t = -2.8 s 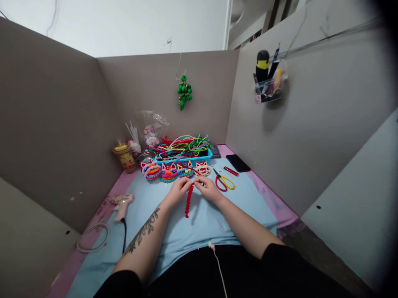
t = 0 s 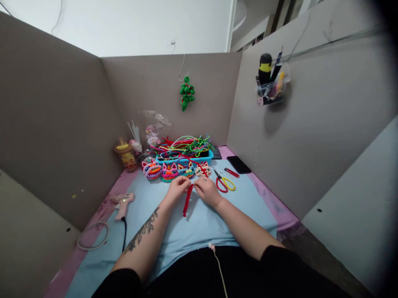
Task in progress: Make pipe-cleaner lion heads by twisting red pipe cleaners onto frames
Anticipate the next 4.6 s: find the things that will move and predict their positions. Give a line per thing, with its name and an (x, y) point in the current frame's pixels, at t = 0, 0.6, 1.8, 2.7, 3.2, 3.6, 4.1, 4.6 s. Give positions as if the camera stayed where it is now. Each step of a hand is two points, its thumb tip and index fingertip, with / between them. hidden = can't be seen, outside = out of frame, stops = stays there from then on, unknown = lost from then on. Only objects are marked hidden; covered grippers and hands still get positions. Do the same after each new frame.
red pipe cleaner, partly coiled: (189, 191) (191, 185) (191, 193) (185, 176) (180, 186) (179, 180) (187, 186) (188, 188)
thin translucent white stick: hidden hidden hidden hidden hidden (215, 170) (193, 180) (194, 182)
left hand: (191, 182)/(190, 184) (194, 188)/(194, 186) (195, 185)/(193, 191) (185, 177)/(185, 175) (179, 175)/(178, 174) (179, 175)/(178, 174) (190, 182)/(190, 182) (192, 180)/(193, 182)
right hand: (195, 186)/(192, 186) (196, 184)/(194, 185) (198, 184)/(194, 185) (220, 170)/(217, 167) (231, 177)/(231, 176) (222, 171)/(218, 169) (200, 183)/(193, 179) (198, 183)/(194, 175)

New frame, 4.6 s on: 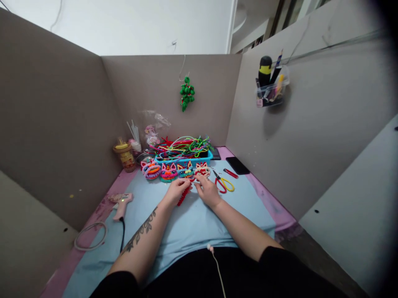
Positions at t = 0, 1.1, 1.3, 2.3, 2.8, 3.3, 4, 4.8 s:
red pipe cleaner, partly coiled: (187, 189) (190, 182) (191, 183) (190, 180) (191, 190) (190, 199) (193, 188) (196, 194)
thin translucent white stick: (193, 183) hidden hidden hidden (210, 188) (209, 201) hidden hidden
left hand: (191, 181)/(193, 182) (189, 182)/(191, 180) (187, 181)/(189, 178) (187, 180)/(189, 177) (192, 184)/(192, 185) (193, 194)/(193, 198) (193, 191)/(193, 187) (194, 195)/(197, 196)
right hand: (197, 184)/(194, 176) (193, 185)/(192, 184) (193, 186)/(190, 184) (194, 183)/(190, 182) (196, 185)/(196, 186) (197, 193)/(198, 195) (196, 189)/(194, 188) (200, 195)/(198, 197)

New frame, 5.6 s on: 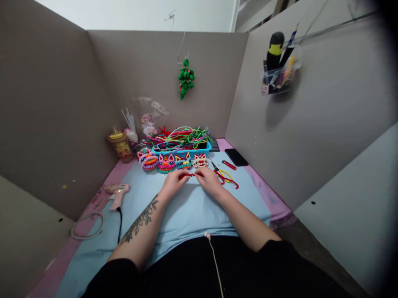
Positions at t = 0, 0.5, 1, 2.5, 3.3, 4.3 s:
red pipe cleaner, partly coiled: (192, 175) (191, 175) (191, 161) (183, 176) (181, 173) (184, 187)
thin translucent white stick: hidden hidden (194, 166) (187, 175) (193, 170) (191, 175)
left hand: (188, 178)/(190, 176) (187, 176)/(191, 175) (185, 171)/(186, 169) (184, 170)/(180, 173) (184, 171)/(182, 167) (190, 178)/(190, 173)
right hand: (198, 176)/(195, 175) (196, 175)/(195, 175) (196, 165)/(196, 164) (188, 177)/(188, 177) (198, 173)/(196, 173) (192, 177)/(188, 172)

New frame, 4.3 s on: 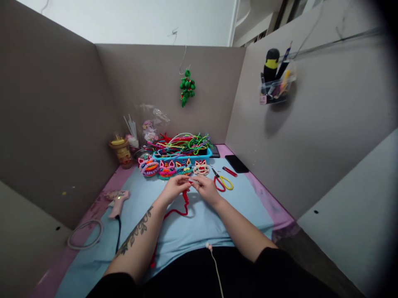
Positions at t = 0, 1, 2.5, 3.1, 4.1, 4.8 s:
red pipe cleaner, partly coiled: (185, 193) (181, 193) (184, 194) (182, 193) (184, 195) (182, 170)
thin translucent white stick: (192, 181) (194, 175) (194, 181) (194, 179) (195, 183) (203, 167)
left hand: (191, 184)/(191, 179) (186, 177)/(187, 175) (190, 181)/(189, 180) (188, 181)/(188, 178) (192, 187)/(193, 182) (172, 186)/(190, 178)
right hand: (193, 183)/(189, 178) (201, 179)/(197, 179) (196, 182)/(194, 180) (198, 181)/(194, 178) (196, 184)/(193, 182) (204, 171)/(202, 168)

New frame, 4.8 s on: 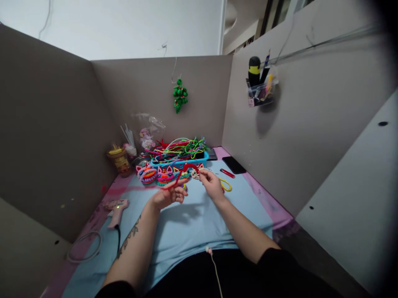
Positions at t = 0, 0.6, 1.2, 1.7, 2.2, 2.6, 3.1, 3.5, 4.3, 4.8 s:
red pipe cleaner, partly coiled: (179, 175) (172, 179) (175, 181) (174, 181) (186, 180) (174, 180) (175, 182) (174, 178) (173, 176) (169, 175)
thin translucent white stick: (200, 171) (190, 181) (190, 184) (192, 186) (193, 186) (194, 187) (199, 193) (194, 186) stops
left hand: (170, 192)/(187, 183) (180, 179)/(181, 176) (184, 182)/(185, 177) (182, 181)/(183, 178) (183, 181)/(184, 179) (181, 181)/(180, 176) (184, 183)/(183, 178) (183, 182)/(183, 175) (183, 181)/(184, 181) (178, 178)/(179, 179)
right hand: (201, 175)/(199, 172) (192, 186)/(189, 185) (193, 187)/(189, 183) (194, 186)/(190, 185) (192, 188)/(188, 184) (194, 187)/(190, 184) (195, 187)/(189, 184) (194, 186)/(191, 182) (192, 187)/(191, 183) (194, 187)/(189, 185)

